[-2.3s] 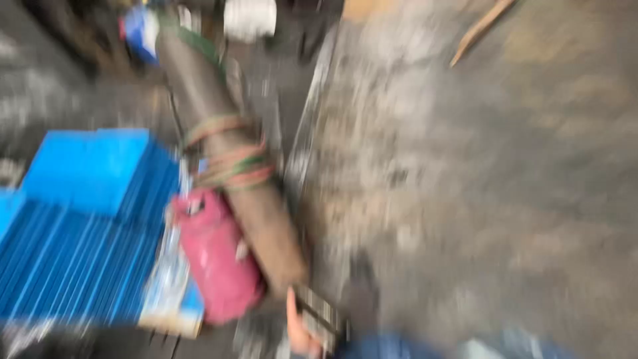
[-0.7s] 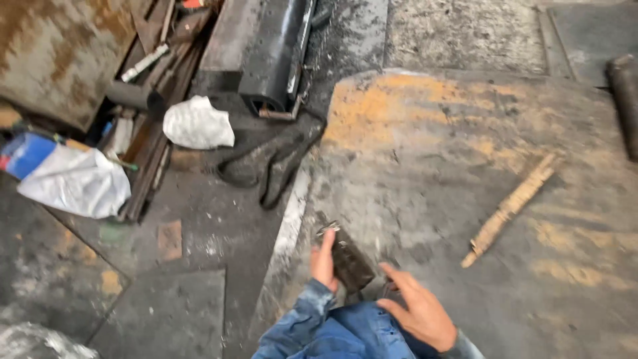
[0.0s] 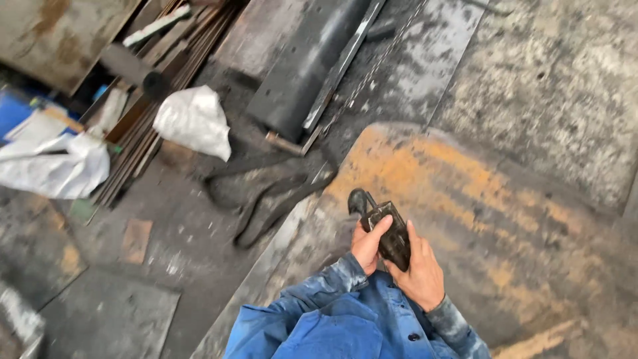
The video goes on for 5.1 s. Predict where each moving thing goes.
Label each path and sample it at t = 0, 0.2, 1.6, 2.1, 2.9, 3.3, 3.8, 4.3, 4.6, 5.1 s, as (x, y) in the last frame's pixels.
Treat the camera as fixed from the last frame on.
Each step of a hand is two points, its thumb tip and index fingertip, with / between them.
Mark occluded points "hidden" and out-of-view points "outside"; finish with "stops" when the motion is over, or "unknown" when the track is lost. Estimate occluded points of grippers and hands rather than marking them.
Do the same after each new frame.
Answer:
dark metal block with protruding rod: (390, 235) (420, 183) outside outside outside outside outside outside stops
left hand: (388, 218)/(389, 213) (417, 152)/(421, 151) (399, 12)/(399, 15) outside outside outside outside outside outside outside
right hand: (387, 264)/(413, 220) (418, 195)/(449, 158) outside outside outside outside outside outside outside outside

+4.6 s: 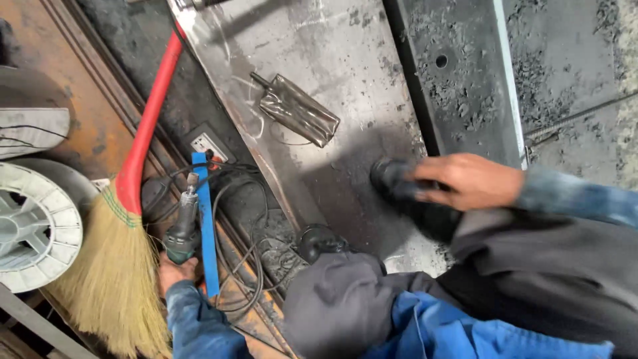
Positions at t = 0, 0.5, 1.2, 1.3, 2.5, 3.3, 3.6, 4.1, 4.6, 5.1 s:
teal and black Makita die grinder: (180, 244) (224, 271) outside hidden hidden hidden hidden hidden hidden hidden
left hand: (198, 254)/(176, 251) (242, 284)/(214, 276) outside outside unknown
right hand: (422, 197)/(408, 176) (404, 173)/(399, 149) outside unknown

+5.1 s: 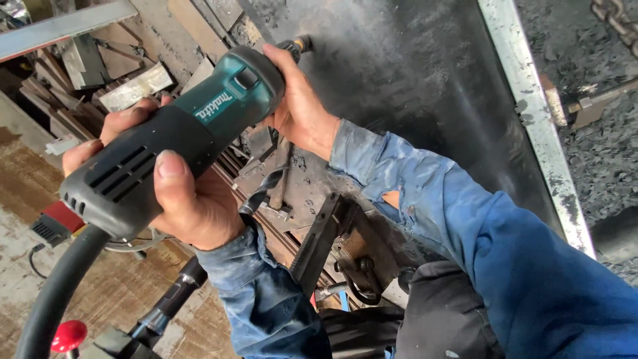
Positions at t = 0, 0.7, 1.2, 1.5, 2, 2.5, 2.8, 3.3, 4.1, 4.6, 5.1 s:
teal and black Makita die grinder: (199, 118) (199, 112) (198, 110) (198, 108) (202, 111) (195, 153) (284, 277) (340, 309) (349, 294) (348, 289) (349, 286)
left hand: (167, 156)/(93, 142) (172, 143)/(98, 132) (173, 141)/(102, 129) (172, 141)/(100, 129) (176, 141)/(102, 128) (172, 200)/(82, 188) outside/(201, 345) outside (364, 352)/(312, 344) (363, 344)/(313, 337) (367, 341)/(315, 333)
right hand: (270, 47)/(241, 66) (272, 48)/(247, 65) (272, 47)/(244, 64) (271, 47)/(243, 63) (271, 47)/(244, 65) (278, 71)/(251, 94) (339, 176)/(318, 184) (372, 225)/(354, 237) (378, 212)/(361, 227) stops

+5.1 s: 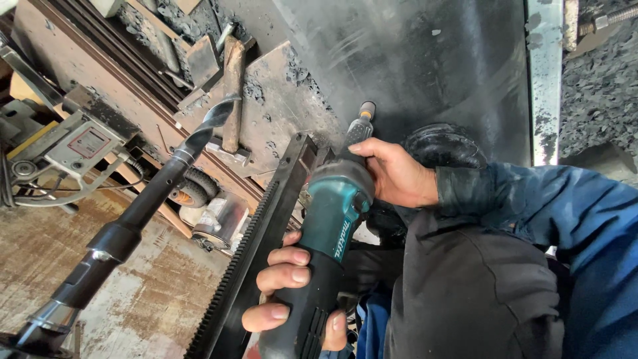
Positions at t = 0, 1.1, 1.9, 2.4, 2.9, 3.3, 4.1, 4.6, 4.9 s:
teal and black Makita die grinder: (322, 242) (335, 239) (333, 249) (336, 320) outside (364, 349) (384, 253) (388, 325) (390, 312)
left hand: (346, 309)/(281, 308) (363, 310)/(299, 307) (342, 339)/(300, 331) outside outside outside (355, 254)/(357, 249) outside outside
right hand: (355, 146)/(332, 164) (364, 144)/(340, 160) (360, 152)/(336, 172) (383, 185)/(352, 185) (424, 287)/(393, 260) (409, 268)/(382, 264) (415, 254)/(392, 263) (403, 244)/(384, 250) (405, 237)/(387, 244)

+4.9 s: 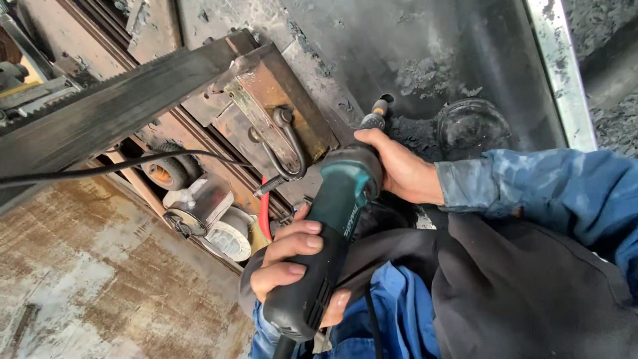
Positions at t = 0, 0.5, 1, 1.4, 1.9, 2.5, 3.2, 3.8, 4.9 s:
teal and black Makita die grinder: (332, 219) (338, 213) (339, 207) (340, 206) (342, 205) (343, 204) (344, 203) (348, 197) (350, 192)
left hand: (348, 292)/(293, 268) (356, 279)/(305, 252) (359, 272)/(306, 247) (356, 268)/(304, 244) (359, 264)/(308, 243) (360, 262)/(311, 241) (364, 262)/(315, 237) (370, 256)/(323, 231) (375, 246)/(331, 220)
right hand: (360, 133)/(342, 153) (365, 129)/(348, 147) (364, 128)/(349, 147) (364, 129)/(346, 147) (365, 129)/(348, 147) (364, 128)/(348, 146) (366, 129)/(350, 145) (368, 127)/(354, 145) (370, 125)/(357, 142)

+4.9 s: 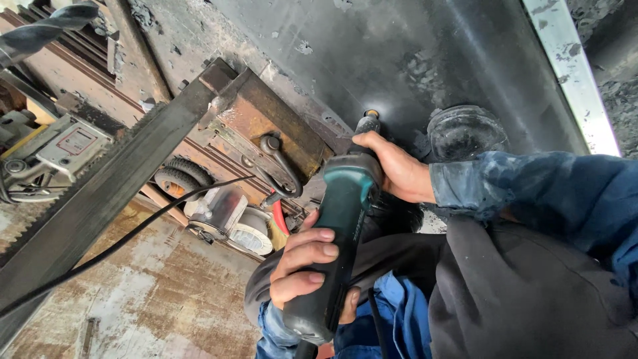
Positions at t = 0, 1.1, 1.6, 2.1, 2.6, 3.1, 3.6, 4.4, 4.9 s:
teal and black Makita die grinder: (340, 223) outside outside outside outside (454, 354) (444, 335) (446, 327) (445, 326)
left hand: (363, 289)/(314, 277) outside outside outside outside outside outside outside outside
right hand: (358, 138)/(347, 156) (467, 274)/(424, 274) (576, 322)/(519, 297) (559, 298)/(514, 298) (493, 291)/(463, 304) (460, 271)/(444, 287) (451, 256)/(433, 261) (450, 249)/(432, 253) (451, 247)/(433, 252)

